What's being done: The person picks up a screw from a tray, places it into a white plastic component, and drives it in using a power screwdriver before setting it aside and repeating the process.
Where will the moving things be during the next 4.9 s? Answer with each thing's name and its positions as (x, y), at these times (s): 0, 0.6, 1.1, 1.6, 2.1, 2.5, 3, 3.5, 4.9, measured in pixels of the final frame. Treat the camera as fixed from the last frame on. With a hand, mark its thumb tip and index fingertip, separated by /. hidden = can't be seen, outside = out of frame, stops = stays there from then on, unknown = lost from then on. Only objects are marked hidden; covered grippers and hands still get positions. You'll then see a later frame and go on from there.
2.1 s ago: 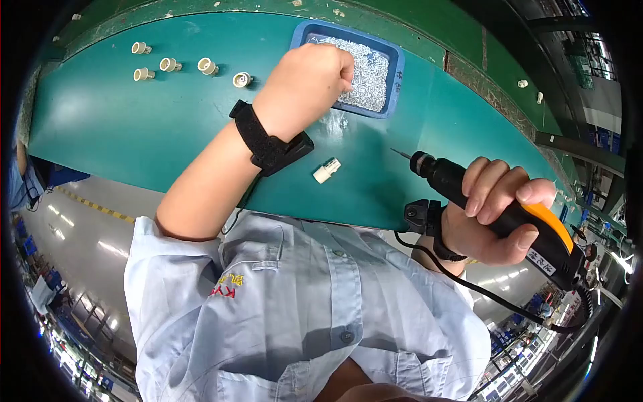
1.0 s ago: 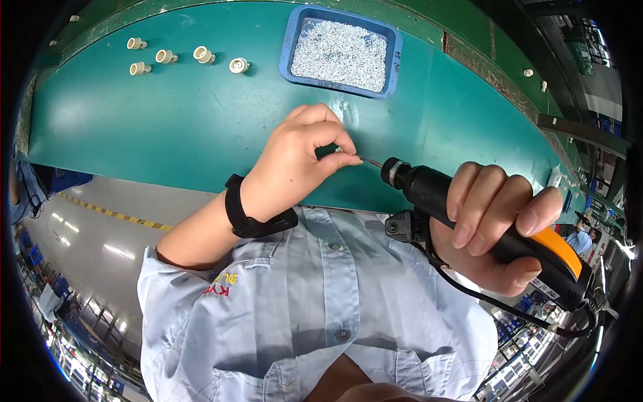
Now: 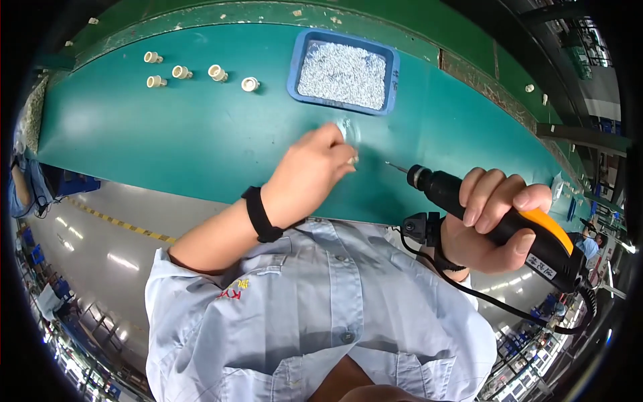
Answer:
black and orange power screwdriver: (497, 216) (470, 183) (441, 166) (431, 155) (513, 186) (522, 214) (512, 202) (503, 195) (497, 213)
white plastic socket component: (352, 161) (355, 148) (351, 148) (345, 142) (395, 81) (439, 30) stops
white plastic socket component: hidden hidden hidden hidden outside (331, 29) (354, 140) (340, 146) (340, 146)
small silver screw: (388, 163) (363, 142) hidden hidden hidden hidden hidden hidden hidden
left hand: (348, 174)/(352, 161) (358, 161)/(358, 145) (358, 161)/(358, 146) (354, 159)/(359, 144) (402, 20)/(395, 3) outside (355, 143)/(355, 124) (347, 151)/(350, 132) (354, 141)/(357, 128)
right hand: (533, 252)/(525, 197) (472, 213)/(467, 153) (428, 167)/(425, 129) (413, 148)/(412, 124) (548, 215)/(542, 179) (537, 227)/(531, 192) (537, 215)/(527, 175) (537, 216)/(529, 172) (546, 268)/(542, 200)

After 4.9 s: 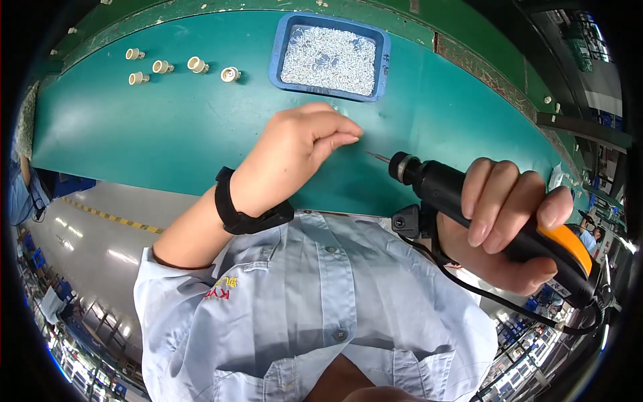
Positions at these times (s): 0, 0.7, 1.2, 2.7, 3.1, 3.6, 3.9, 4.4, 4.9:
black and orange power screwdriver: (495, 219) (462, 217) (453, 178) (470, 172) (470, 176) (478, 170) (476, 184) (462, 194) (464, 184)
white plastic socket component: (331, 139) (331, 139) (347, 134) (319, 147) (319, 147) (319, 147) (319, 147) (323, 143) (328, 139)
small silver screw: (360, 138) (355, 159) (334, 134) hidden hidden hidden hidden hidden hidden
small silver screw: hidden hidden hidden hidden hidden hidden (346, 121) (348, 153) (340, 140)
left hand: (345, 134)/(348, 120) (347, 165)/(345, 150) (352, 147)/(350, 130) (339, 68)/(339, 68) (330, 63)/(329, 58) (331, 68)/(333, 57) (339, 124)/(343, 114) (341, 160)/(338, 149) (327, 151)/(325, 135)
right hand: (544, 281)/(545, 209) (509, 284)/(498, 209) (482, 206)/(465, 129) (542, 221)/(528, 151) (538, 227)/(525, 147) (535, 218)/(521, 145) (541, 247)/(533, 181) (527, 269)/(514, 194) (523, 237)/(505, 168)

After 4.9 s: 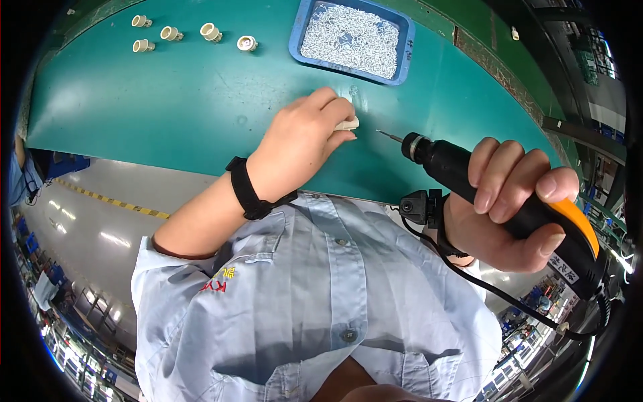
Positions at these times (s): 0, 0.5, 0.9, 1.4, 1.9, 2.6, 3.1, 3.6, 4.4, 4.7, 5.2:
black and orange power screwdriver: (507, 199) (498, 190) (480, 164) (464, 159) (472, 146) (536, 221) (536, 229) (531, 209) (531, 203) (533, 200) (520, 222)
white plastic socket component: (348, 125) (349, 125) (351, 124) (349, 127) (346, 122) (496, 2) stops
white plastic socket component: hidden hidden hidden hidden hidden hidden outside (349, 123) stops
left hand: (345, 137)/(345, 120) (354, 140)/(355, 120) (352, 135)/(358, 116) (353, 138)/(359, 120) (355, 135)/(361, 117) outside outside (350, 135)/(352, 118) (351, 48)/(349, 43) (353, 40)/(353, 38) (365, 145)/(370, 136)
right hand: (554, 260)/(552, 191) (545, 252)/(535, 176) (499, 185)/(472, 117) (477, 192)/(466, 124) (490, 161)/(463, 105) (551, 245)/(548, 202) (546, 249)/(546, 202) (555, 252)/(558, 188) (560, 247)/(559, 185) (562, 250)/(564, 181) (551, 299)/(568, 233)

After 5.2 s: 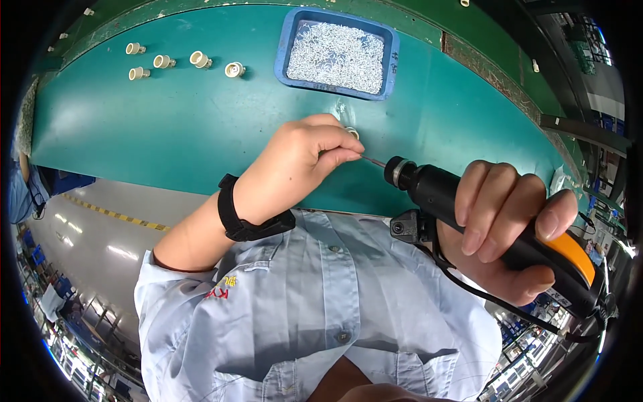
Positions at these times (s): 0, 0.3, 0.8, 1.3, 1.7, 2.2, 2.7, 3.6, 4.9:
black and orange power screwdriver: (499, 223) (486, 227) (483, 202) (463, 171) (456, 162) (483, 170) (507, 195) (510, 190) (482, 174)
small silver screw: (362, 156) (365, 162) (357, 142) hidden hidden hidden hidden hidden hidden
small silver screw: hidden hidden hidden hidden hidden hidden hidden (356, 67) (360, 127)
left hand: (354, 159)/(358, 150) (357, 167)/(356, 157) (357, 152)/(360, 131) (359, 146)/(364, 132) (362, 149)/(366, 135) (364, 145)/(370, 126) (354, 69)/(353, 62) (351, 67)/(349, 61) (357, 143)/(361, 124)
right hand: (540, 298)/(551, 229) (524, 304)/(529, 234) (515, 253)/(508, 170) (477, 168)/(457, 116) (460, 177)/(456, 123) (516, 187)/(492, 124) (547, 246)/(541, 178) (551, 237)/(541, 159) (513, 191)/(484, 123)

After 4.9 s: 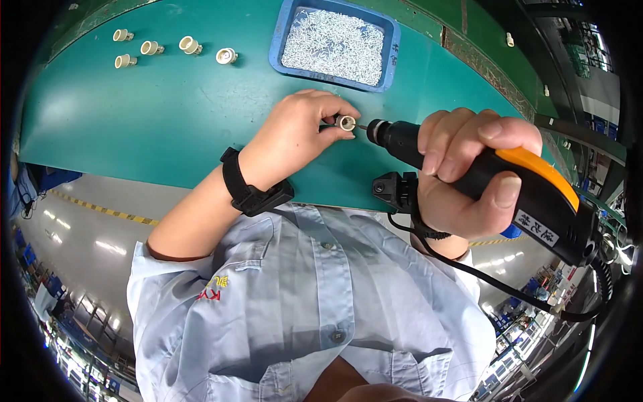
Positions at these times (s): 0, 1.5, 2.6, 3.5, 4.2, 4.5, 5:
black and orange power screwdriver: (484, 179) (517, 212) (509, 197) (511, 197) (510, 207) (511, 204) (493, 218)
white plastic socket component: (346, 123) hidden hidden (465, 2) stops
white plastic socket component: hidden outside (333, 125) (337, 130) (337, 130) (337, 130) (343, 128)
left hand: (346, 136)/(351, 116) outside (333, 134)/(337, 116) (331, 46)/(333, 40) (321, 45)/(326, 39) (331, 46)/(328, 44) (349, 147)/(349, 137)
right hand: (515, 198)/(489, 125) (550, 244)/(548, 198) (543, 236)/(540, 179) (546, 238)/(542, 179) (546, 293)/(553, 205) (547, 284)/(554, 196) (537, 303)/(550, 235)

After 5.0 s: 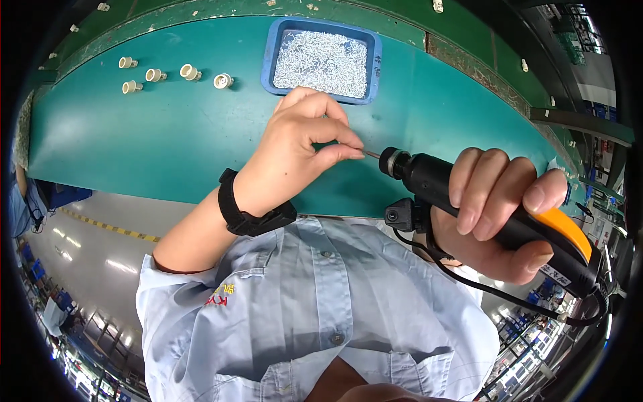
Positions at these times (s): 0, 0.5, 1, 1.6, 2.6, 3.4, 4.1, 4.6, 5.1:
black and orange power screwdriver: (492, 208) (494, 197) (477, 173) (465, 155) (458, 144) (520, 226) stops
white plastic socket component: (346, 139) (351, 138) (354, 137) (357, 140) (356, 140) (364, 115) (363, 90) (352, 87) (349, 86)
small silver screw: (362, 151) (369, 147) (355, 125) hidden hidden hidden hidden hidden hidden
left hand: (352, 156)/(352, 146) (359, 154)/(363, 137) (355, 147)/(357, 132) (358, 149)/(358, 139) (353, 149)/(355, 137) (355, 124)/(361, 106) (350, 99)/(350, 83) (340, 98)/(337, 83) (336, 96)/(331, 82)
right hand: (544, 275)/(542, 200) (546, 249)/(533, 178) (497, 201)/(483, 130) (473, 162)/(456, 104) (455, 136)/(447, 94) (372, 125)/(384, 97) (368, 103)/(374, 79) (358, 99)/(366, 76) (354, 99)/(364, 78)

